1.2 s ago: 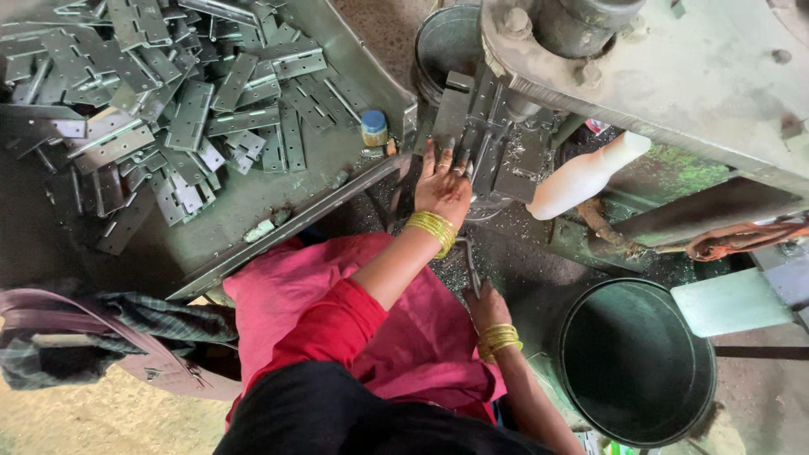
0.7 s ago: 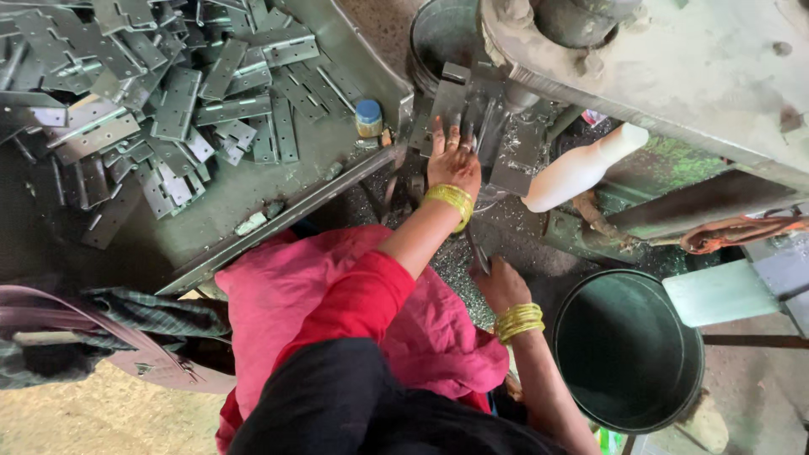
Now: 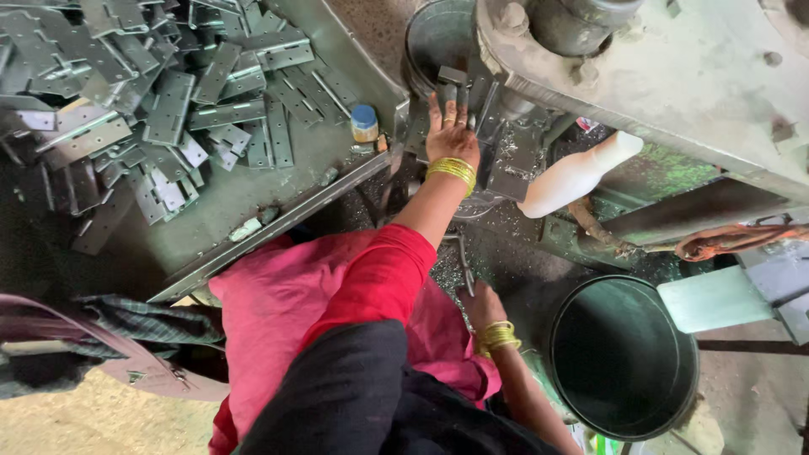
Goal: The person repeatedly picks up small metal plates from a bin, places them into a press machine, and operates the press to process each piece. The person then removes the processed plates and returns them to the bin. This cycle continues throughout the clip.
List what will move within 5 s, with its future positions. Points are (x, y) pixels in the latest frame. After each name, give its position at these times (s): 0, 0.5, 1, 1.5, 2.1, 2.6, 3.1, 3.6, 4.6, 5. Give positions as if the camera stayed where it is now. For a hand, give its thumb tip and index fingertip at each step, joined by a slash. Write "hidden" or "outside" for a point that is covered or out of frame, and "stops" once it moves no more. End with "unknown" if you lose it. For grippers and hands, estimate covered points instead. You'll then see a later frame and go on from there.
metal lever handle: (464, 265) (477, 259) (476, 257) (471, 264) (458, 267) (460, 272) (461, 271) (510, 252) (467, 277) (462, 271)
steel hinge plate: (482, 107) (484, 158) (471, 154) (468, 145) (476, 126) (466, 114) (474, 114) stops
steel hinge plate: (227, 114) (227, 114) (227, 114) (227, 114) (227, 114) (227, 114) (224, 103) (311, 152) (465, 167) (463, 155)
left hand: (461, 138)/(463, 117) (480, 183)/(483, 171) (462, 184)/(460, 167) (454, 174)/(453, 160) (465, 159)/(466, 137) (458, 153)/(453, 135) (268, 135)/(233, 109) (294, 157)/(290, 140) (460, 184)/(459, 169) (455, 189)/(459, 171)
right hand: (455, 286)/(472, 280) (493, 242)/(519, 226) (468, 269)/(488, 257) (462, 287)/(480, 282) (459, 289)/(476, 282) (460, 301)/(468, 296) (457, 299)/(470, 298) (409, 226)/(414, 203) (459, 294)/(476, 295) (457, 289)/(472, 298)

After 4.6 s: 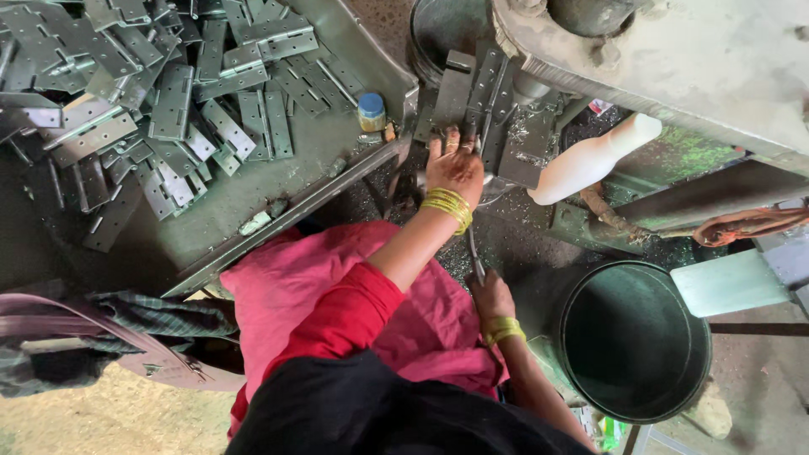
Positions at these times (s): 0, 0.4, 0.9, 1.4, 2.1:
metal lever handle: (475, 259) (470, 253) (476, 257) (476, 254) (503, 238)
steel hinge plate: (478, 145) (477, 133) (488, 123) (487, 108) (479, 169)
left hand: (471, 164)/(471, 148) (466, 168)/(470, 149) (470, 156)/(472, 130) (467, 136)/(471, 110) (459, 198)/(464, 173)
right hand: (466, 275)/(483, 277) (465, 271)/(479, 280) (466, 276)/(479, 282) (472, 275)/(485, 281) (511, 246)/(537, 230)

